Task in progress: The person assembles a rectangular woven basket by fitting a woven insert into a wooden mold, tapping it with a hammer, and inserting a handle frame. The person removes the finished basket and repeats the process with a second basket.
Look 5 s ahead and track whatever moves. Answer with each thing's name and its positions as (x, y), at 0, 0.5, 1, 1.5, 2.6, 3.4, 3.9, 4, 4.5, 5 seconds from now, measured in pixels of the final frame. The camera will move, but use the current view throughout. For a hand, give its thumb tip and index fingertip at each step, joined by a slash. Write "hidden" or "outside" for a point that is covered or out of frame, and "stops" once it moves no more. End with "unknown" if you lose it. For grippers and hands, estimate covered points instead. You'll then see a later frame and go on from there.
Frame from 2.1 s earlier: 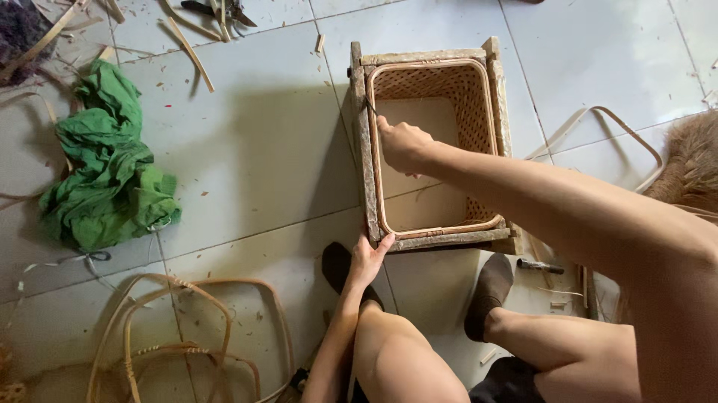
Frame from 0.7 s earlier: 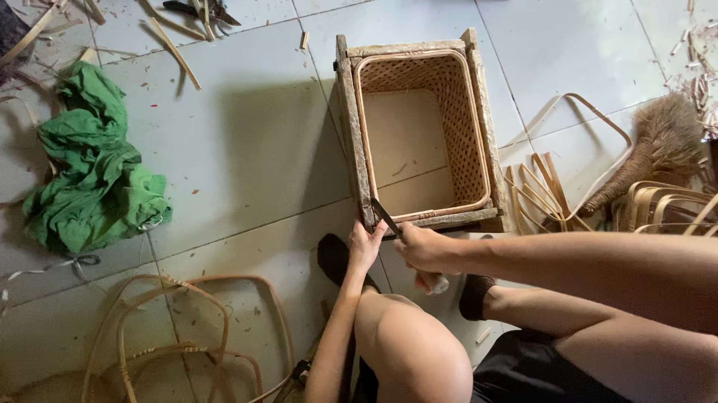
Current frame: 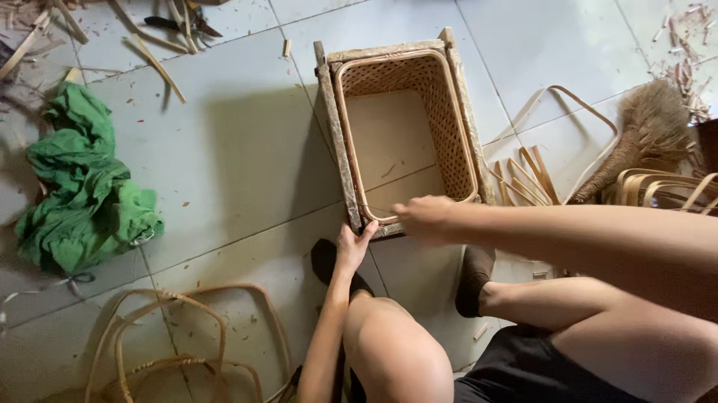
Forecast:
knife with wooden handle: (417, 215) (467, 213) (448, 216) (466, 39) (416, 27) (478, 33) (476, 42) (480, 36) (472, 15) (541, 227)
wooden box mold: (405, 137) (403, 138) (399, 137) (397, 143) (394, 148) (392, 148) (391, 149) (394, 146) stops
right hand: (411, 225)/(413, 217) (454, 232)/(439, 212) (447, 216)/(436, 201) (440, 45)/(444, 40) (417, 35)/(419, 27) (466, 51)/(472, 41) (457, 42)/(454, 45) (454, 47)/(461, 47) (461, 34)/(455, 27) (508, 207)/(498, 217)

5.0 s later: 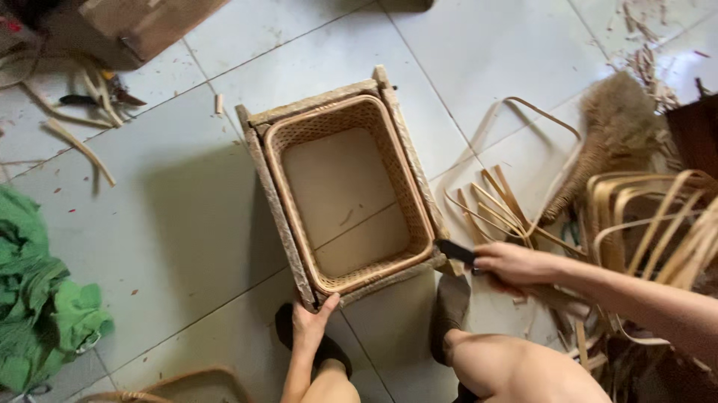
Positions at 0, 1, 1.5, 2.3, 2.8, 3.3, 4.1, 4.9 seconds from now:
knife with wooden handle: (510, 278) (510, 298) (509, 275) (506, 278) (503, 292) (516, 312) (477, 287) (522, 216)
left hand: (335, 296)/(314, 281) (333, 298)/(309, 277) (333, 297)/(312, 278) (331, 297)/(308, 276) (335, 295)/(312, 279) (334, 293)/(310, 276) (339, 297)/(314, 280) (379, 280)/(378, 254)
right hand: (473, 258)/(466, 267) (470, 269)/(468, 271) (480, 268)/(441, 255) (470, 263)/(461, 250) (454, 293)/(453, 289) (466, 274)/(463, 284) (448, 263)/(452, 270) (500, 218)/(495, 208)

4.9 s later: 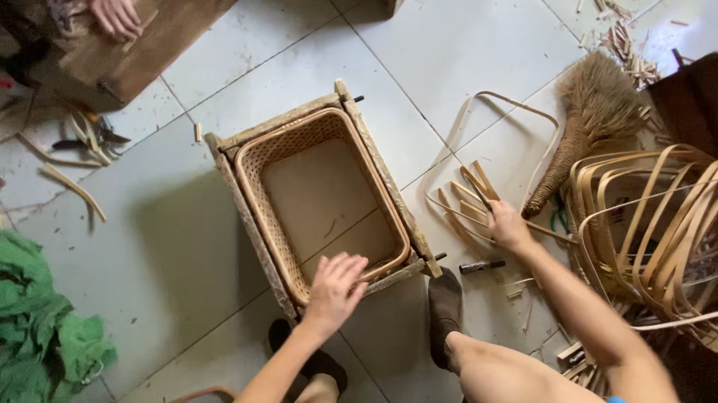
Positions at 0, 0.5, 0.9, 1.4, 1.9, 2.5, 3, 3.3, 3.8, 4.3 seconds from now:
knife with wooden handle: (491, 207) (464, 212) stops
rectangular woven basket: (322, 205) (324, 201) (326, 199) (322, 196) (320, 204) (317, 198) (312, 194) (305, 180) (324, 175) (327, 172)
left hand: (364, 281)/(361, 257) (383, 274)/(380, 262) (383, 273)/(381, 263) (381, 274)/(375, 266) (297, 247)/(270, 225) (273, 254)/(250, 220) (257, 243)/(229, 213) (246, 246)/(200, 216) (234, 255)/(231, 224) (286, 268)/(271, 241)
right hand: (485, 212)/(481, 202) (430, 284)/(423, 240) (422, 283)/(423, 236) (420, 277)/(424, 240) (433, 284)/(423, 245) (390, 213)/(381, 167) (382, 195)/(374, 152) (399, 191)/(394, 138) (427, 186)/(414, 156) (429, 214)/(424, 176)

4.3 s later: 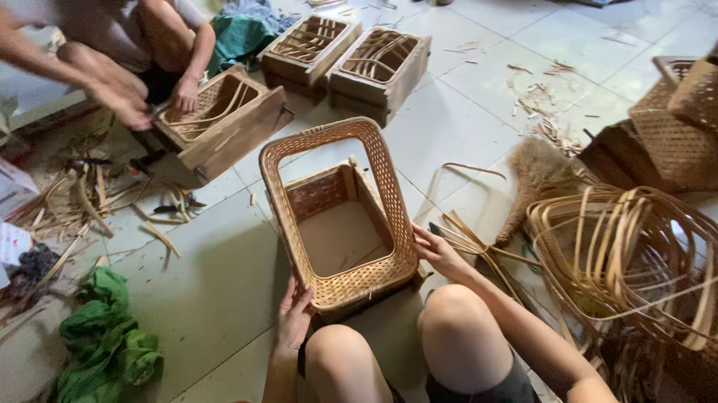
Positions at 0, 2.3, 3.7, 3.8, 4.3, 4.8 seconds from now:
rectangular woven basket: (339, 216) outside hidden hidden hidden hidden
wooden box mold: (342, 235) (342, 235) (326, 233) (328, 233) (323, 229) (332, 247)
left hand: (306, 294)/(297, 273) (308, 283)/(307, 268) (321, 336)/(298, 327) (319, 334)/(300, 324) (318, 326)/(303, 320) (329, 366)/(310, 349)
right hand: (413, 245)/(408, 220) outside (369, 309)/(357, 298) (366, 310)/(356, 300) (408, 294)/(399, 253) (416, 315)/(399, 292)

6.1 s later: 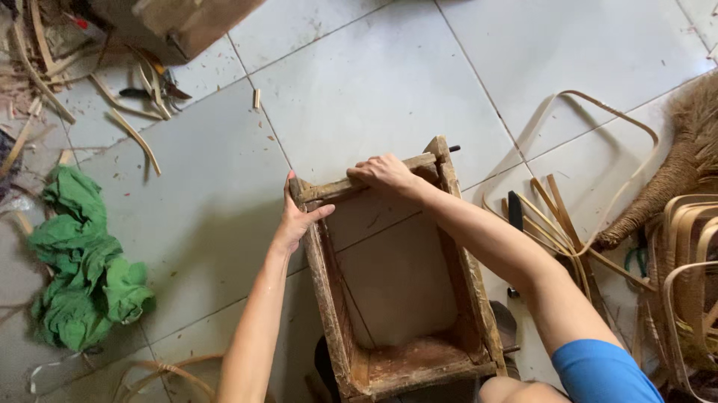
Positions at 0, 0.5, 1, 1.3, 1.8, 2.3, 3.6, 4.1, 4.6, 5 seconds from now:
wooden box mold: (396, 278) (403, 286) (409, 285) (405, 284) (403, 276) (404, 277) (405, 278) (403, 278) (396, 263) (407, 270)
left hand: (330, 211)/(291, 174) (322, 199)/(293, 180) (323, 200)/(292, 178) (310, 188)/(295, 181) (308, 191)/(293, 185) (310, 191)/(287, 187) (308, 190)/(298, 190) (314, 195)/(282, 191) (305, 189)/(293, 187) (314, 187)/(298, 185)
right hand: (369, 174)/(360, 174) (438, 190)/(436, 139) (433, 190)/(434, 143) (452, 167)/(452, 164) (460, 159)/(443, 156) (458, 159)/(444, 156) (456, 164)/(442, 161) (456, 162)/(444, 160) (458, 161)/(447, 158) (462, 160)/(448, 156)

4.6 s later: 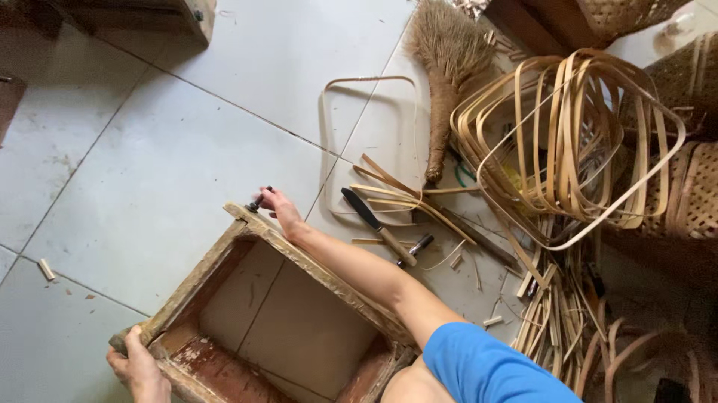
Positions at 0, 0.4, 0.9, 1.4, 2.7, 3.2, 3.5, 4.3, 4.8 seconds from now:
wooden box mold: (275, 327) (283, 329) (288, 331) (286, 341) (252, 357) (244, 348) (242, 371) (242, 371) (247, 360)
left hand: (134, 331)/(125, 335) (140, 324)/(127, 330) (140, 325)/(123, 333) (148, 327)/(133, 335) (141, 319)/(157, 318) (140, 315)/(154, 313) outside outside outside
right hand: (273, 193)/(265, 195) (279, 188)/(266, 192) (278, 188)/(267, 192) (274, 190)/(266, 193) (257, 205)/(251, 197) (258, 203)/(254, 191) (340, 264)/(355, 257) (382, 290)/(371, 262) (396, 283)/(382, 288)

